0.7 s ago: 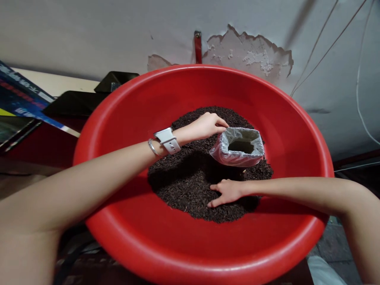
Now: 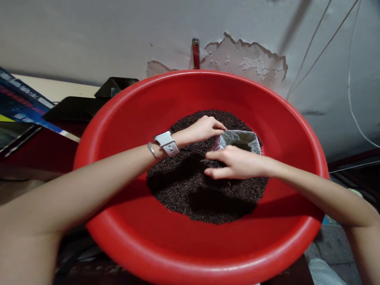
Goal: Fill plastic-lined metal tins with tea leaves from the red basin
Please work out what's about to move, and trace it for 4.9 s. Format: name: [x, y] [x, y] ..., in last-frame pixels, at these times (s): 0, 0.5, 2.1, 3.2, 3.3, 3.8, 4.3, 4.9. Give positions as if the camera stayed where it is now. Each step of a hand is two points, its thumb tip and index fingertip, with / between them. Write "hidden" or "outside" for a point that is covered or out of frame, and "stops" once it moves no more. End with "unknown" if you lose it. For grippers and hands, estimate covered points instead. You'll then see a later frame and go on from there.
handful of dark tea leaves: [215, 165] [239, 136] [218, 191] [237, 134] hidden hidden hidden [199, 192]
right hand: [206, 175]/[212, 170] [234, 144]/[235, 135] [212, 201]/[218, 184] [230, 140]/[232, 133] [225, 141]/[227, 138] [198, 194]/[197, 173] unknown

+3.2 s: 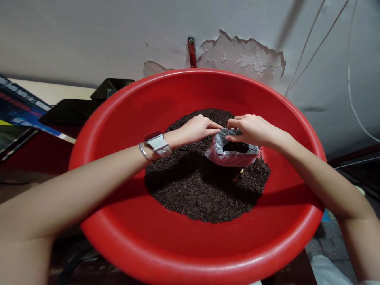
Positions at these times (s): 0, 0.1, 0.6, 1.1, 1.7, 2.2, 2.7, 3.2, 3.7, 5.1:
handful of dark tea leaves: [234, 132] hidden hidden hidden [198, 192] [210, 198] [236, 128] [238, 126] [236, 131] [215, 202]
right hand: [227, 139]/[230, 131] [221, 139]/[224, 136] [197, 194]/[196, 173] unknown

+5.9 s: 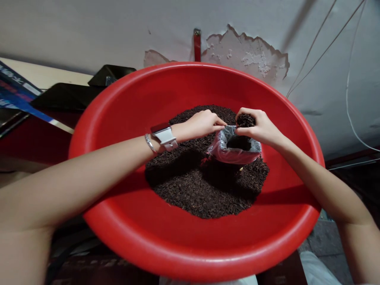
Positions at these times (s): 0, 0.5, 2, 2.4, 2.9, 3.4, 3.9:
handful of dark tea leaves: [245, 121] hidden [237, 121] [241, 115] [232, 148] [225, 174] [218, 195]
right hand: [238, 130]/[236, 124] [218, 154]/[208, 148] [227, 125]/[226, 126] [235, 113]/[236, 120] [225, 132]/[225, 124] unknown

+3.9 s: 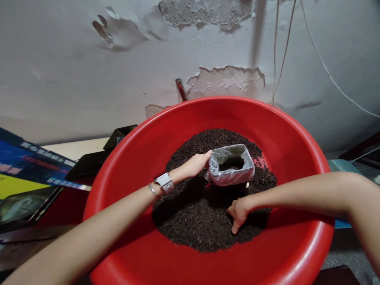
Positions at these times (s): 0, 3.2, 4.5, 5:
handful of dark tea leaves: [230, 219] [222, 145] hidden hidden
right hand: [236, 238]/[234, 219] [218, 158]/[213, 146] unknown

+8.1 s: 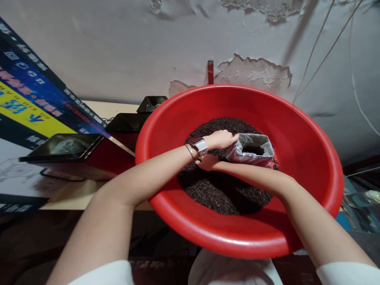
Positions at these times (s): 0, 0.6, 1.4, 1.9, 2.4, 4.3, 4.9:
handful of dark tea leaves: hidden [214, 185] [249, 131] [251, 128] hidden [251, 138] [240, 169]
left hand: [238, 138]/[232, 141] [239, 138]/[231, 142] [232, 139]/[226, 146] stops
right hand: [198, 167]/[200, 162] [208, 192]/[211, 185] [244, 131]/[241, 134] [247, 128]/[244, 132] [233, 178]/[227, 168] [252, 142]/[244, 133] [247, 200]/[229, 187]

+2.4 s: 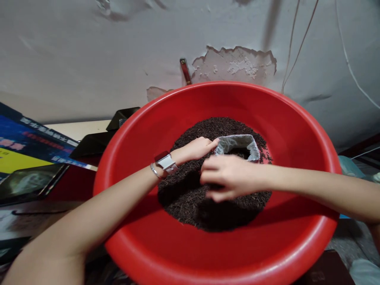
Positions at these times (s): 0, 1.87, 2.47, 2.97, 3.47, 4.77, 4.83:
handful of dark tea leaves: hidden [235, 140] [228, 175] [224, 199] [223, 201] hidden hidden
right hand: [211, 195]/[205, 183] [234, 146]/[225, 136] [235, 215]/[215, 201] [253, 216]/[216, 208] [233, 213]/[216, 207] [207, 198]/[207, 185] [205, 195]/[208, 181]

